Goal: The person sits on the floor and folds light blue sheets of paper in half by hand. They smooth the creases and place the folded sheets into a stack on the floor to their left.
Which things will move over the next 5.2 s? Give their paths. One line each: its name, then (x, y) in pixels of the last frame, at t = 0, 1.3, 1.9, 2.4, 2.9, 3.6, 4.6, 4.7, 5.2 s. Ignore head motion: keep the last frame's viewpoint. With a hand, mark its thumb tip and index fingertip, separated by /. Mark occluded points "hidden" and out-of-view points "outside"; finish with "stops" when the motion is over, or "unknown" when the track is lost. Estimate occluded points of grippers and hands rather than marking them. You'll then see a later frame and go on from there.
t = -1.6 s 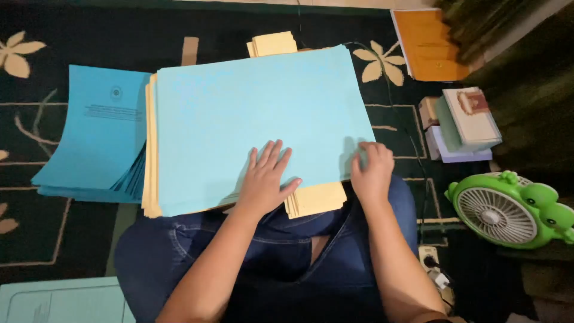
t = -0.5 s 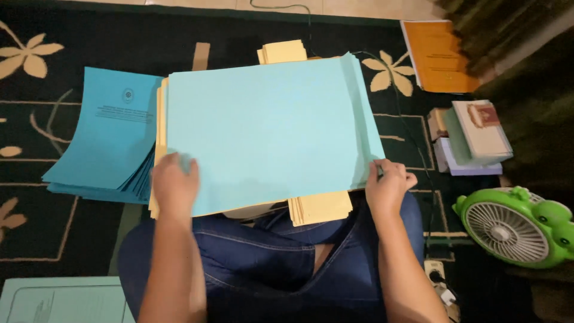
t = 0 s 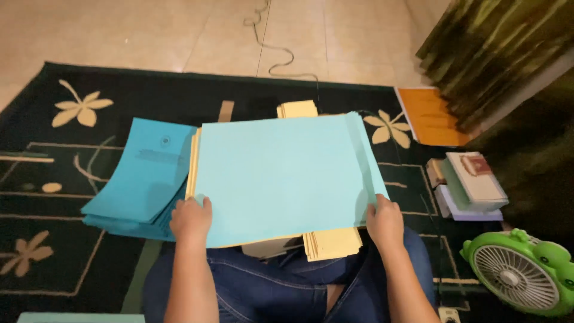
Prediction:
light blue paper folder sheet: (285, 178) (265, 178) (243, 180) (231, 179) stops
left hand: (208, 201)/(194, 207) (171, 214)/(171, 217) (308, 198)/(313, 180) (320, 201)/(315, 179) (319, 199)/(312, 178) (317, 195)/(310, 175) (303, 191)/(299, 174) stops
right hand: (373, 208)/(376, 199) (356, 196)/(357, 187) (325, 203)/(334, 192) (330, 203)/(318, 184) (326, 205)/(323, 186) (304, 139)/(306, 125) (310, 159)/(310, 144) (306, 147)/(307, 132) (307, 152)/(310, 137)

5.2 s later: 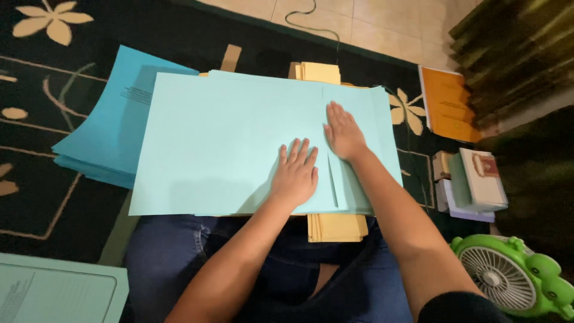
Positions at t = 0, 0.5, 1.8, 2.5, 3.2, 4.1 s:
left hand: (316, 169)/(316, 149) (311, 170)/(314, 153) (311, 170)/(310, 150) (310, 167)/(310, 148) (319, 152)/(318, 147) (321, 148)/(323, 133)
right hand: (324, 125)/(328, 108) (330, 172)/(331, 151) (330, 174)/(330, 152) (324, 124)/(328, 106) (375, 167)/(360, 159) (337, 170)/(331, 149)

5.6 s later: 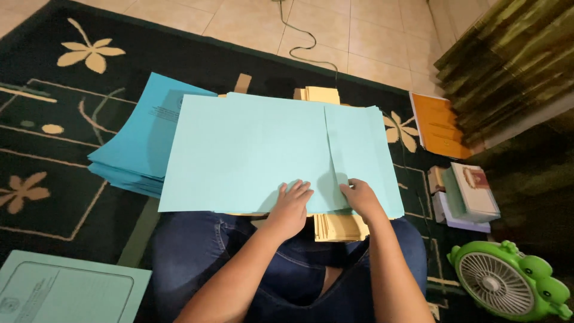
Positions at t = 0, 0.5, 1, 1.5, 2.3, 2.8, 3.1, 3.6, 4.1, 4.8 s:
light blue paper folder sheet: (254, 154) (322, 152) (318, 149) (312, 156) (307, 158) (306, 160) (310, 156) (310, 155) (308, 157) (313, 158)
left hand: (303, 205)/(313, 193) (294, 184)/(303, 175) (282, 150)/(290, 155) (272, 174)/(262, 157) (273, 182)/(271, 162) (269, 183)/(270, 162) (294, 179)/(297, 163) (315, 178)/(309, 159) (315, 177)/(307, 157) (287, 123)/(272, 109)
right hand: (342, 184)/(347, 184) (419, 169)/(417, 167) (288, 209)/(290, 188) (336, 195)/(336, 180) (264, 123)/(259, 109) (311, 135)/(318, 122) (334, 181)/(340, 164) (329, 142)/(333, 127) (325, 136)/(332, 122) (329, 153)/(340, 137)

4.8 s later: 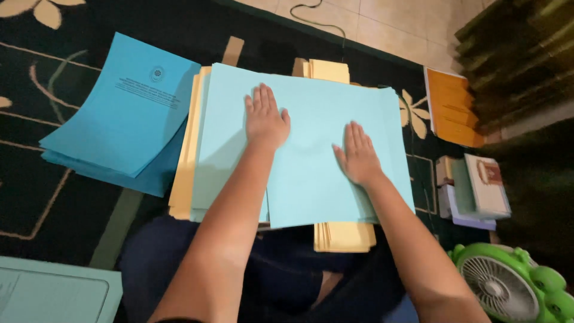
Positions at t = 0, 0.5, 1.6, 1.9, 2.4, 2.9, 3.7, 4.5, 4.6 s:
light blue paper folder sheet: (314, 153) (303, 157) (311, 158) (312, 155) (312, 154) (307, 150) (320, 157) outside outside
left hand: (285, 110)/(268, 91) (279, 110)/(269, 92) (319, 226)/(301, 188) (318, 228)/(299, 186) (319, 225)/(298, 184) (290, 206)/(297, 210) (282, 193)/(274, 178) outside outside
right hand: (334, 148)/(347, 127) (296, 108)/(304, 87) (328, 182)/(340, 161) (308, 148)/(315, 126) (325, 123)/(335, 104) (352, 188)/(334, 180) (363, 189)/(369, 174) (66, 256)/(49, 251) (32, 276)/(13, 272)

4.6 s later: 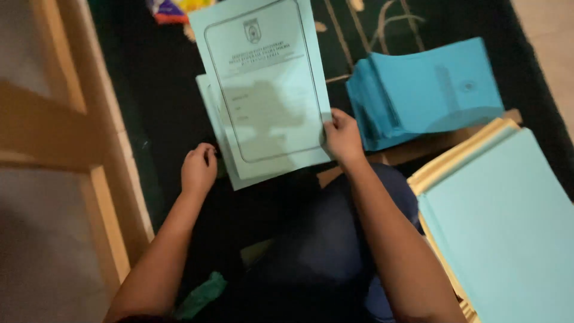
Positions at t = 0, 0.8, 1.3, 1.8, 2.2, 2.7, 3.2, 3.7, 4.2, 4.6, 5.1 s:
light blue paper folder sheet: (266, 88) (250, 118) (250, 119) (250, 118) (248, 118) (248, 117) (279, 130) stops
left hand: (211, 152)/(213, 152) (243, 186)/(225, 153) (244, 186)/(227, 155) (244, 185)/(228, 156) (244, 184)/(228, 158) (245, 184)/(229, 158) (239, 175)/(228, 149) (496, 281)/(521, 281) outside/(525, 321) outside/(525, 321) outside/(526, 318)
right hand: (327, 121)/(322, 108) (298, 139)/(296, 131) (292, 144)/(303, 133) (287, 143)/(298, 132) (286, 144)/(296, 133) (287, 146)/(297, 136) (339, 132)/(342, 118) outside outside outside outside

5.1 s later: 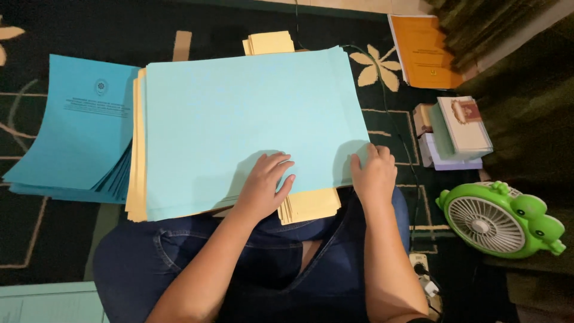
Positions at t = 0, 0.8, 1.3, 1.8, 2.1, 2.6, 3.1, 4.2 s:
light blue paper folder sheet: (253, 132) (257, 127) (262, 124) (265, 125) (234, 130) (227, 133) (219, 138) (218, 136)
left hand: (294, 177)/(295, 164) (237, 154)/(229, 144) (164, 162)/(149, 165) (160, 158)/(156, 163) (112, 172)/(110, 169) (277, 161)/(277, 145) (305, 168)/(310, 156) (301, 167)/(309, 155)
right hand: (355, 157)/(370, 147) (360, 153)/(368, 140) (349, 157)/(355, 147) (349, 157)/(362, 141) (339, 159)/(352, 141) (327, 164)/(339, 141) (330, 159)/(331, 145) (292, 81)/(294, 62)

